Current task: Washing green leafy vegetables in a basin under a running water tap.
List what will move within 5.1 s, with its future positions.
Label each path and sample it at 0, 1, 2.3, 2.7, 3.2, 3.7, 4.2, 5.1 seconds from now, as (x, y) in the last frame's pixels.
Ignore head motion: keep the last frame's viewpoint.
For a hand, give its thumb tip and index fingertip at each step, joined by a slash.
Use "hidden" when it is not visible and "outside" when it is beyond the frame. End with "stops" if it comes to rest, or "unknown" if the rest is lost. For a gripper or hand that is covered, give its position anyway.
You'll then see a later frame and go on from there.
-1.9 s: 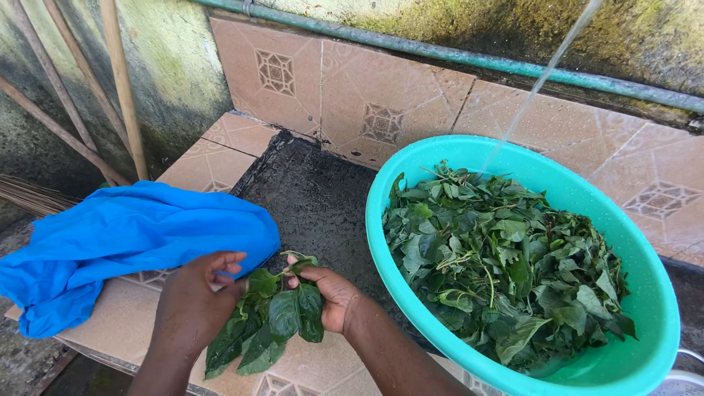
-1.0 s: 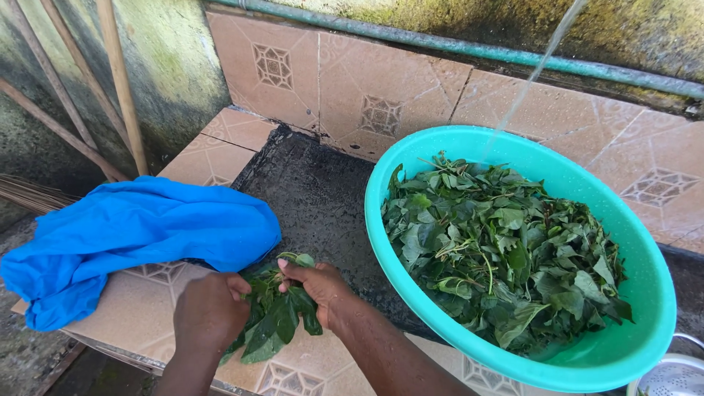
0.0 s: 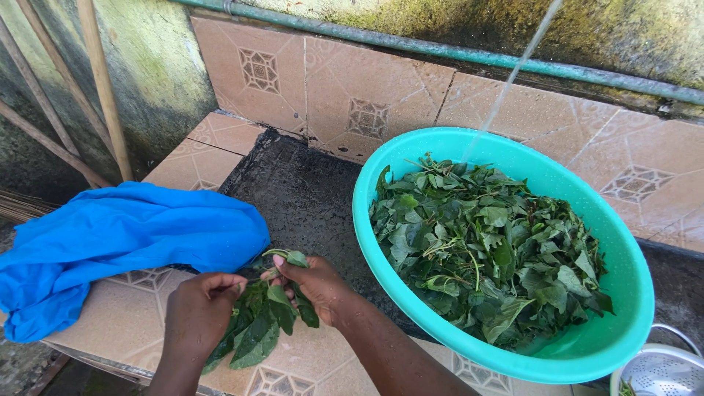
bunch of green leaves: (280, 295) (277, 299) (299, 253) (466, 173) (448, 173) (454, 167) (480, 167) (477, 159)
left hand: (239, 287)/(242, 281) (253, 282)/(259, 282) (237, 249)/(234, 223) (449, 143)/(453, 135) (467, 124)/(474, 123) (498, 114)/(495, 120) (440, 184)/(442, 180) (484, 119)/(484, 125)
right hand: (276, 259)/(271, 276) (266, 269)/(276, 274) (282, 233)/(281, 238) (470, 139)/(465, 146) (450, 149)/(450, 145) (468, 119)/(456, 117) (475, 148)/(473, 171) (489, 146)/(479, 157)

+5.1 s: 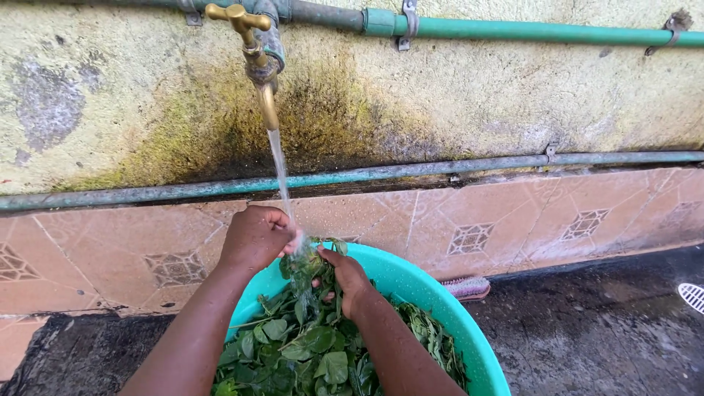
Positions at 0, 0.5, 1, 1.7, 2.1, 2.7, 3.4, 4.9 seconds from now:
bunch of green leaves: (309, 270) (299, 286) (273, 287) outside outside (353, 274) (317, 265) (320, 282)
left hand: (296, 231)/(299, 235) (292, 258)/(290, 263) (177, 310)/(185, 309) outside outside (288, 303)/(291, 294) (299, 245)/(297, 240) (295, 268)/(297, 266)
right hand: (319, 247)/(316, 260) (301, 266)/(294, 278) (255, 275)/(242, 282) outside (89, 388)/outside (344, 266)/(339, 273) (313, 282)/(322, 269) (319, 267)/(313, 265)

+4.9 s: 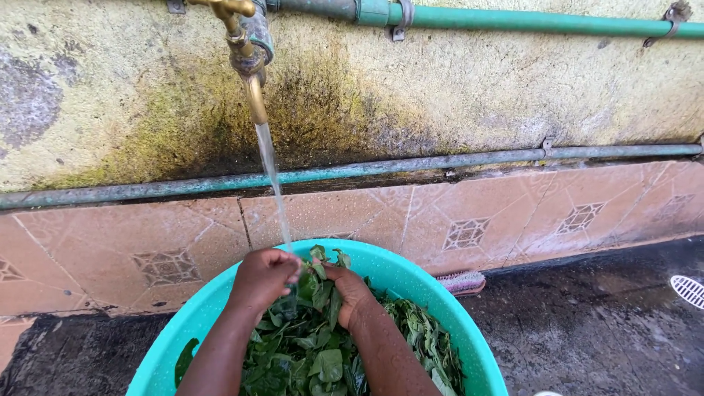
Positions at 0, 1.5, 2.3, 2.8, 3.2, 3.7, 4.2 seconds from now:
bunch of green leaves: (319, 280) (319, 279) (324, 273) (320, 281) (307, 290) outside outside
left hand: (294, 267)/(295, 264) (302, 275)/(300, 277) (310, 274)/(308, 275) (303, 283)/(306, 284) (295, 301)/(289, 307) outside outside
right hand: (318, 265)/(312, 263) (316, 267)/(314, 268) (314, 265)/(318, 265) (312, 274)/(316, 274) (300, 290)/(309, 287) outside outside

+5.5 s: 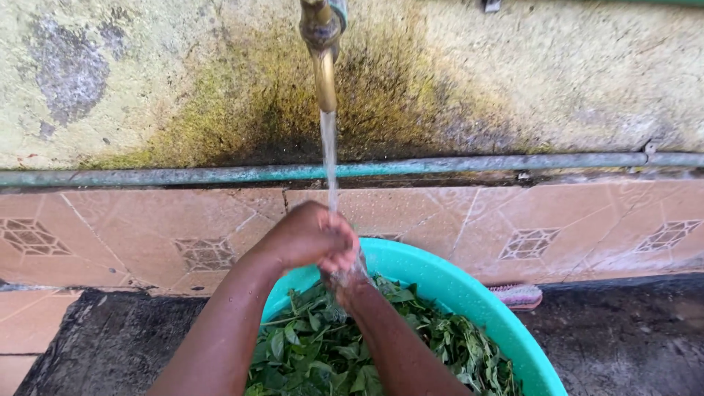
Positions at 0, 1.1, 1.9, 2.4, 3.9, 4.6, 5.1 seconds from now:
bunch of green leaves: (339, 284) (361, 268) (340, 261) (359, 273) (342, 260) (362, 243) (345, 244)
left hand: (349, 249)/(351, 255) (323, 242)/(318, 226) (328, 228)/(325, 228) (329, 225)/(329, 225) (300, 316)/(286, 293) (338, 248)/(343, 246) (330, 227)/(333, 207)
right hand: (331, 232)/(323, 221) (353, 261)/(350, 266) (336, 243)/(319, 247) (367, 244)/(346, 250) (328, 248)/(330, 268) (355, 233)/(348, 235) (335, 233)/(335, 234)

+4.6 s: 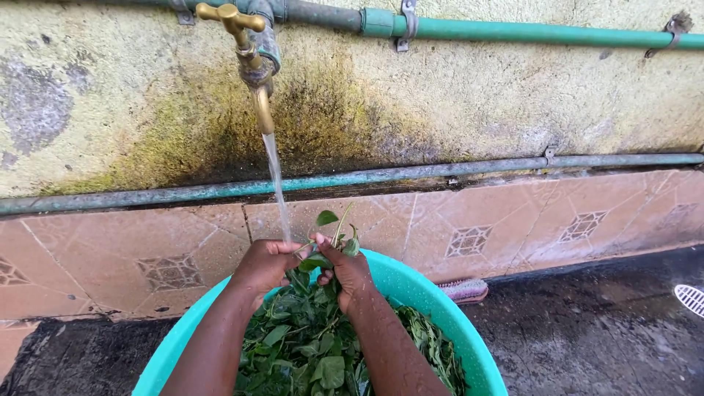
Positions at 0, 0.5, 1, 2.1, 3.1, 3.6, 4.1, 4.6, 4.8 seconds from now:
bunch of green leaves: (328, 249) (311, 250) (317, 248) (346, 277) (321, 270) (324, 278) (321, 298) (312, 318) (309, 321)
left hand: (306, 255)/(311, 253) (296, 235)/(299, 217) (304, 247)/(306, 242) (297, 292)/(294, 294) (298, 254)/(298, 253) (294, 260)/(296, 255) (294, 283)/(292, 283) (280, 309)/(276, 311) (275, 323)/(270, 325)
right hand: (319, 239)/(314, 242) (301, 240)/(302, 241) (315, 212)/(309, 224) (319, 260)/(335, 275) (305, 248)/(310, 251) (311, 255)/(315, 261) (305, 278)/(308, 281) (288, 309)/(291, 309) (286, 316)/(286, 323)

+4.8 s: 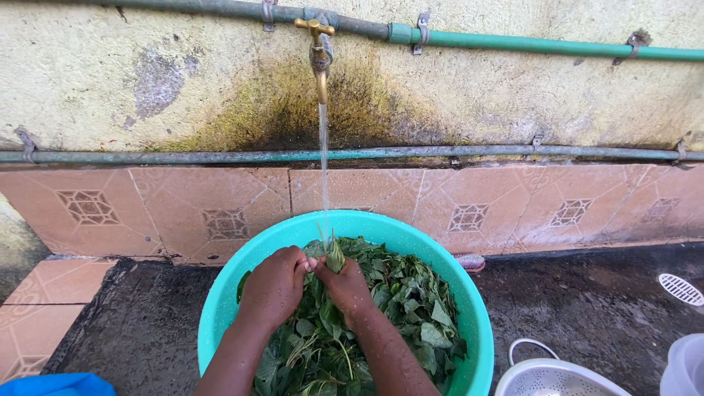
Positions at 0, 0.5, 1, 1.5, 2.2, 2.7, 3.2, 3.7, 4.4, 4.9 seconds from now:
bunch of green leaves: (331, 266) (313, 265) (257, 305) outside (283, 258) (358, 217) (335, 205) (349, 214) (380, 224) (346, 214)
left hand: (305, 262)/(300, 265) (290, 282)/(273, 285) (204, 296)/(208, 303) outside (256, 234)/(260, 234) (318, 185)/(319, 184) (335, 187)/(321, 187) (308, 214)/(304, 209) (327, 217)/(326, 219) (325, 189)/(320, 190)
right hand: (312, 263)/(311, 270) (297, 270)/(298, 271) (243, 267)/(242, 281) outside (263, 242)/(262, 245) (350, 199)/(341, 212) (331, 187)/(309, 188) (339, 195)/(335, 207) (370, 205)/(366, 227) (332, 204)/(327, 210)

